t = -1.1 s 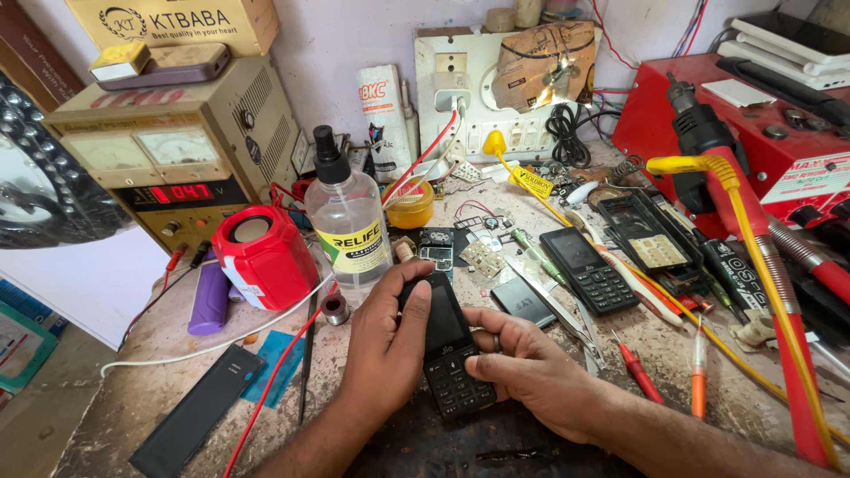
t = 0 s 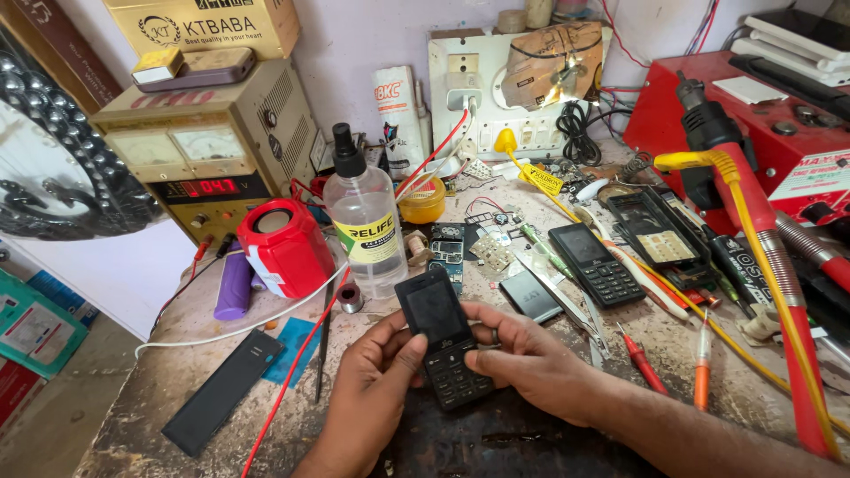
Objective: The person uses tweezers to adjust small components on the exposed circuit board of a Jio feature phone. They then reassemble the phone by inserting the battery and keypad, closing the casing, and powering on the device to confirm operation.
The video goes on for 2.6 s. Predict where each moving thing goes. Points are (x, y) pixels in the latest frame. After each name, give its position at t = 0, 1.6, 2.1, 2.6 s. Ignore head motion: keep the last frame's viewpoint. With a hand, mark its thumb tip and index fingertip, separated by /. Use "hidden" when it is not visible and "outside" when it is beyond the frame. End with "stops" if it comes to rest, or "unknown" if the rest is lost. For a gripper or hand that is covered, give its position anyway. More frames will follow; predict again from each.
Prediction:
black Jio feature phone: (445, 341) (383, 399) stops
left hand: (418, 341)/(423, 311) (355, 402)/(349, 375) (350, 386)/(346, 370) (354, 385)/(352, 369)

